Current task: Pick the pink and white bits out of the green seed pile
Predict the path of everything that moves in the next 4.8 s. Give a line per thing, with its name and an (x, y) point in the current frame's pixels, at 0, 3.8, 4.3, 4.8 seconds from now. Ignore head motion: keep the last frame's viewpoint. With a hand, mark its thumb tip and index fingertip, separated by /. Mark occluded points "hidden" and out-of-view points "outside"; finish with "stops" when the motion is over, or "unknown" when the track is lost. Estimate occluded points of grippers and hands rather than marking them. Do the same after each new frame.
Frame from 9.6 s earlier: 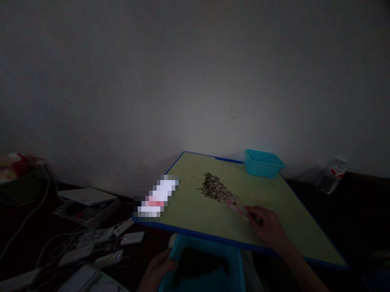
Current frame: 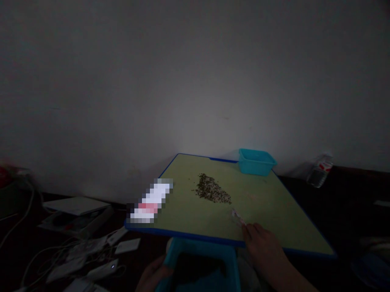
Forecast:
pink and clear plastic scraper: (237, 217) (216, 177) (221, 186) (218, 190)
right hand: (253, 239)/(244, 233) (219, 177)/(219, 177) (226, 187)/(224, 187) (225, 191)/(223, 193)

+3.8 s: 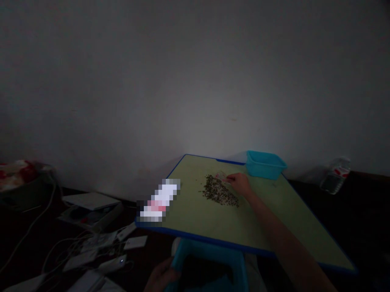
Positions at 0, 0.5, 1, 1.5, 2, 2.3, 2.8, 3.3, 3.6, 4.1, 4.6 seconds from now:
pink and clear plastic scraper: (223, 178) (229, 188) (225, 192) (223, 194) (221, 198) (222, 198) (222, 200) (221, 203) stops
right hand: (227, 179)/(226, 179) (234, 190)/(232, 189) (233, 194)/(231, 195) (232, 196)/(229, 195) (232, 200)/(228, 198) (231, 202)/(228, 199) (231, 202)/(227, 201) (230, 203)/(227, 203) stops

